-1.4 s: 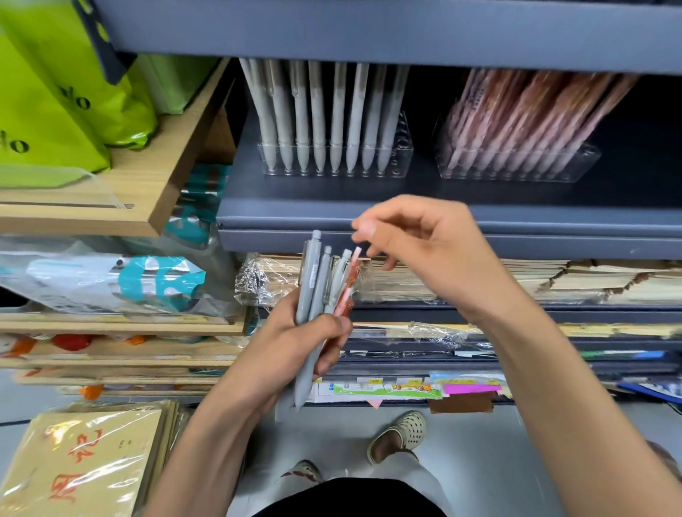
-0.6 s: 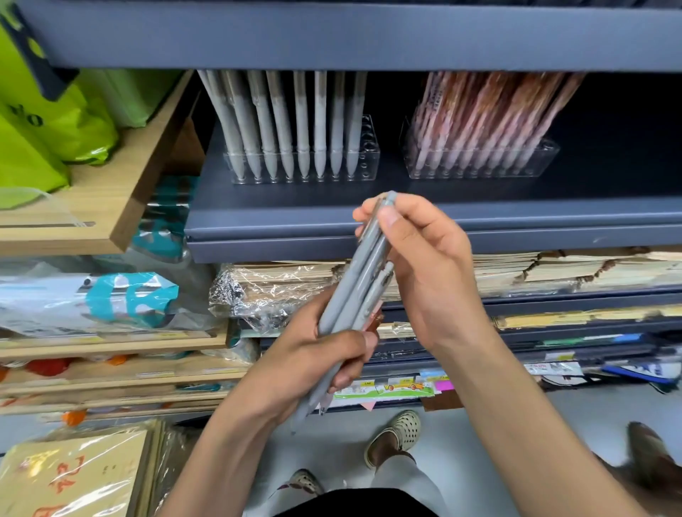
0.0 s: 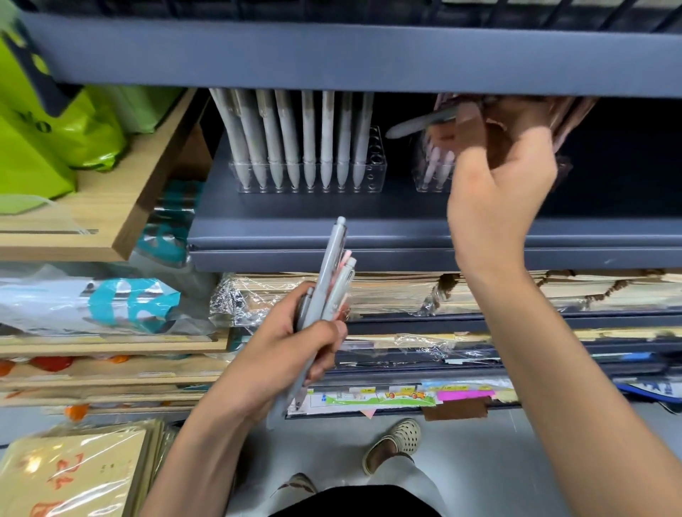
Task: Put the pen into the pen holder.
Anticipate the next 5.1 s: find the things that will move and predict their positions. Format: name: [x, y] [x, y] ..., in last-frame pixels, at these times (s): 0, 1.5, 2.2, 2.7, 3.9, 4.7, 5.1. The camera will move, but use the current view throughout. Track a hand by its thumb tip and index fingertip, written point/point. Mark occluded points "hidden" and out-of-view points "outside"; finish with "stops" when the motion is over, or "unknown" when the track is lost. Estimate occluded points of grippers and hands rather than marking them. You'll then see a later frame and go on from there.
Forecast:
bunch of gray and pink pens: [322, 304] [303, 328] [331, 321] [341, 315] [282, 316] [288, 313] [301, 318]
gray pen: [319, 298] [297, 323] [325, 310] [339, 288] [428, 112] hidden hidden
gray pen: hidden hidden [344, 316] [350, 304] [284, 308] [287, 309] [300, 315]
gray pen: hidden hidden hidden hidden [272, 309] [276, 309] [291, 313]
left hand: [343, 330]/[343, 314] [325, 350]/[320, 335] [354, 340]/[354, 326] [371, 318]/[366, 317] [315, 300]/[315, 296] [324, 306]/[320, 308] [338, 316]/[325, 320]
right hand: [472, 118]/[476, 118] [386, 101]/[385, 127] [342, 262]/[346, 271] [363, 231]/[358, 231] [472, 105]/[487, 96] unknown

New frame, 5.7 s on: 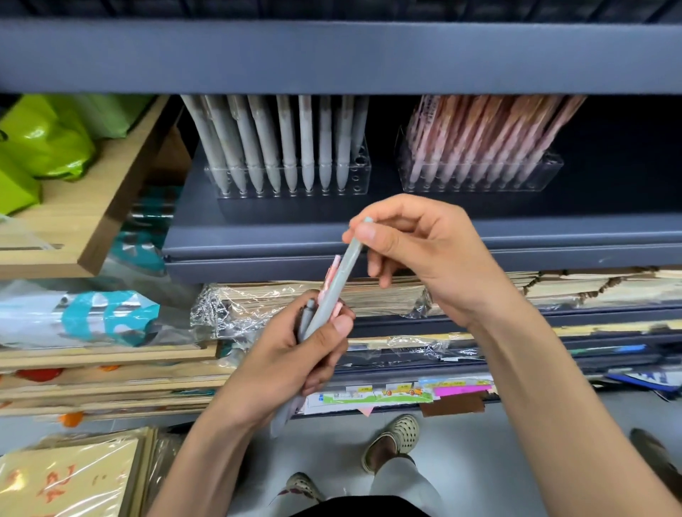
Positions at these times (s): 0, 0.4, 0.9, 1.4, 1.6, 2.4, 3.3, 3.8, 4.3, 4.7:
bunch of gray and pink pens: [314, 320] [314, 316] [287, 317] [291, 319] [289, 320] [300, 360] [332, 340] [328, 320] [315, 322] [315, 331]
gray pen: [332, 293] [374, 204] [393, 116] [363, 123] [363, 124] [353, 126] [353, 126] [353, 126] hidden hidden
gray pen: [304, 323] [305, 323] [275, 326] [275, 327] [273, 329] [284, 368] [334, 296] [395, 169] [380, 126] [364, 134]
pink patterned pen: hidden hidden hidden hidden hidden hidden hidden [331, 311] [318, 314] [318, 322]
left hand: [348, 323]/[345, 322] [347, 318]/[347, 313] [312, 319]/[316, 311] [313, 318]/[306, 322] [313, 323]/[307, 321] [333, 362]/[324, 350] [351, 354]/[348, 353] [344, 331]/[344, 326] [331, 335]/[336, 328] [331, 342]/[331, 340]
right hand: [363, 234]/[358, 231] [406, 188]/[404, 168] [424, 106]/[412, 93] [385, 83]/[382, 86] [385, 91]/[385, 92] [305, 338]/[299, 335] [356, 265]/[345, 250] [388, 187]/[390, 158] [388, 129]/[392, 119] [373, 125]/[385, 99]

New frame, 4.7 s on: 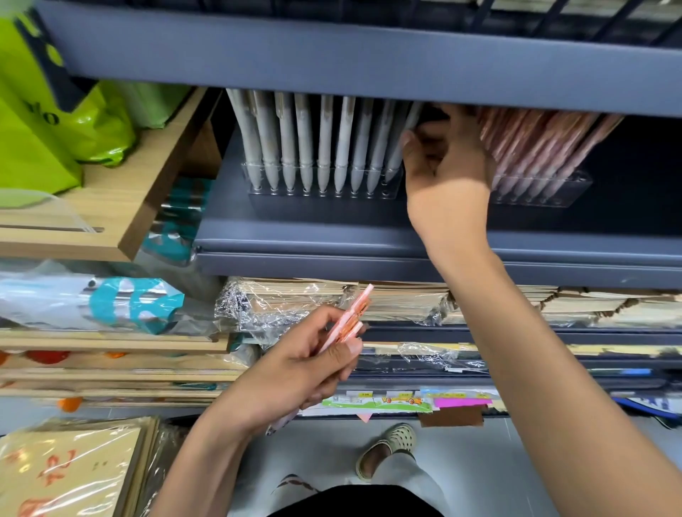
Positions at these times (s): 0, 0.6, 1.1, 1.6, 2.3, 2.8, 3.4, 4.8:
bunch of gray and pink pens: [341, 330] [332, 353] [307, 367] [357, 354] [592, 332] [611, 318] [542, 313] [608, 313]
pink patterned pen: [344, 322] [332, 347] [305, 365] [363, 351] [680, 288] outside [607, 149] [640, 142]
pink patterned pen: hidden hidden hidden hidden hidden hidden [544, 306] [648, 271]
pink patterned pen: hidden hidden hidden hidden hidden hidden [538, 313] [607, 313]
left hand: [357, 342]/[356, 340] [348, 368]/[342, 370] [324, 384]/[326, 376] [378, 374]/[375, 366] [611, 341]/[603, 337] [620, 323]/[641, 320] [566, 319]/[563, 301] [627, 317]/[615, 333]
right hand: [411, 132]/[424, 108] [409, 137]/[409, 123] [413, 146]/[412, 132] [404, 305]/[392, 296] [673, 258]/[639, 246] outside [621, 124]/[608, 116] outside/[667, 229]

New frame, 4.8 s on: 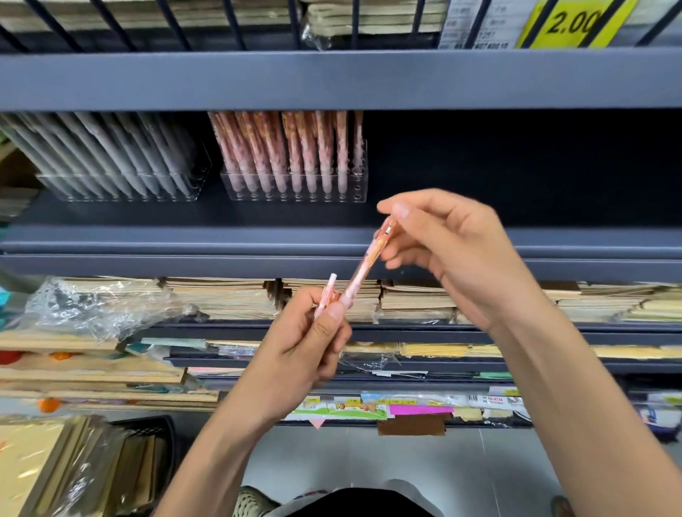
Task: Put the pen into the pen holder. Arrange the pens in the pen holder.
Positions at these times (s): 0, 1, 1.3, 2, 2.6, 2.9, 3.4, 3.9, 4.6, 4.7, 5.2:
pink patterned pen: [369, 259] [369, 142] [362, 146] [353, 146] [353, 146] [353, 146] hidden hidden hidden hidden hidden
pink patterned pen: [324, 301] [271, 291] [275, 294] [293, 276] [329, 232] [407, 143] [362, 151] [363, 152] hidden hidden hidden
left hand: [338, 304]/[339, 320] [269, 292]/[276, 303] [270, 308]/[278, 308] [280, 298]/[274, 299] [286, 285]/[289, 271] [270, 272]/[257, 232] [274, 272]/[257, 231] [238, 197]/[214, 165] [229, 168]/[226, 164] [227, 163]/[226, 162] [228, 161]/[213, 157]
right hand: [395, 212]/[380, 217] [380, 121]/[382, 118] [373, 118]/[376, 107] [309, 254]/[309, 260] [326, 243]/[323, 222] [403, 148]/[408, 136] [365, 137]/[374, 139] [362, 142]/[371, 127] [357, 154]/[375, 133] [360, 156]/[375, 138] [362, 158]/[371, 148]

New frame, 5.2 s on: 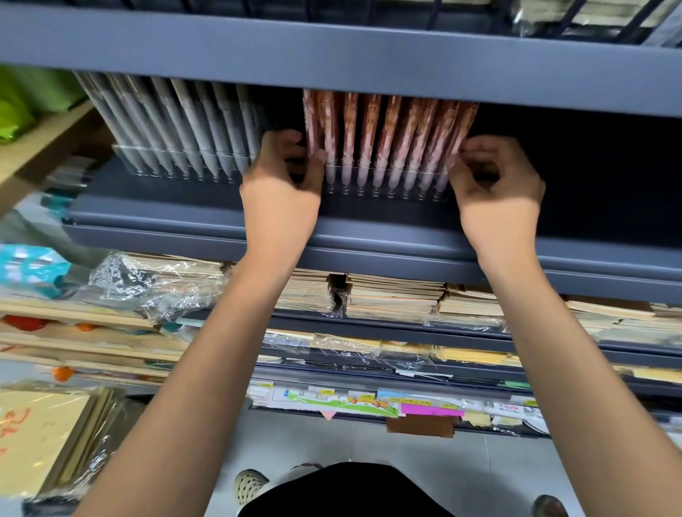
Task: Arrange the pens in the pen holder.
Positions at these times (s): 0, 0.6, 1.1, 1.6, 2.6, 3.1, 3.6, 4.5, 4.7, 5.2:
left hand: [316, 148]/[297, 142] [303, 152]/[302, 148] [310, 147]/[300, 148] [331, 153]/[305, 162] [349, 147]/[309, 166] [350, 158]/[310, 171] [348, 158]/[310, 171] [301, 183]/[289, 175] [216, 194]/[218, 180] [116, 155]/[104, 130]
right hand: [456, 156]/[464, 146] [455, 160]/[463, 151] [456, 161]/[463, 152] [435, 156]/[467, 140] [421, 153]/[471, 130] [417, 157]/[471, 129] [418, 158]/[471, 129] [467, 163]/[499, 145] [412, 184]/[417, 175] [248, 155]/[265, 131]

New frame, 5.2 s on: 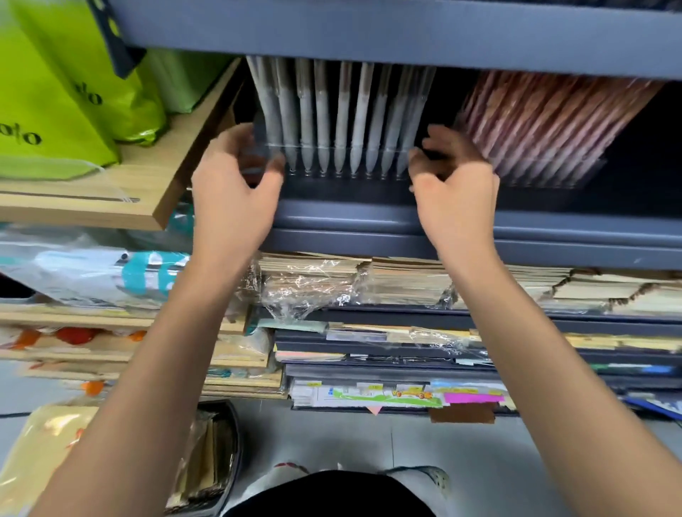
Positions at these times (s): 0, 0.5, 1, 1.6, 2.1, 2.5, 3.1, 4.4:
left hand: [278, 155]/[255, 130] [280, 134]/[268, 137] [270, 132]/[263, 136] [294, 127]/[259, 124] [298, 124]/[260, 127] [289, 120]/[258, 128] [283, 128]/[270, 128] [284, 122]/[277, 125]
right hand: [417, 150]/[426, 125] [405, 141]/[410, 139] [406, 140]/[412, 140] [394, 137]/[414, 140] [383, 133]/[406, 153] [392, 136]/[403, 150] stops

